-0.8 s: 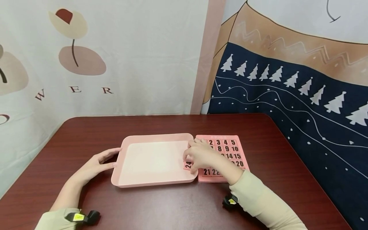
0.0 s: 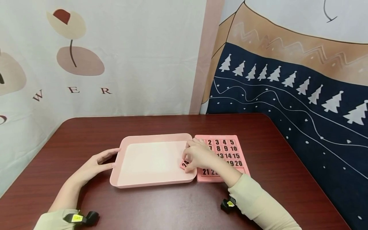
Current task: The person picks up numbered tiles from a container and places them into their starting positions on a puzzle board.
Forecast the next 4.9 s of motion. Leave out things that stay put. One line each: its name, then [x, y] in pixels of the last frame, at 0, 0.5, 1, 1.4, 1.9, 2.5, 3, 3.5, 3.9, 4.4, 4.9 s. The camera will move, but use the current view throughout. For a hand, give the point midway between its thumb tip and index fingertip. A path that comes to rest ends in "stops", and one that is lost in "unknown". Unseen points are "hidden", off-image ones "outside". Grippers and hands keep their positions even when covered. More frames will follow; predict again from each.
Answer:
pink number 24 tile: [185, 164] [187, 160] [199, 157] [219, 160] [231, 167] [233, 171] stops
right hand: [180, 167] [181, 163] [192, 160] [212, 163] [226, 170] [228, 174] [229, 173] [230, 172] [230, 172] [231, 170] [236, 169]

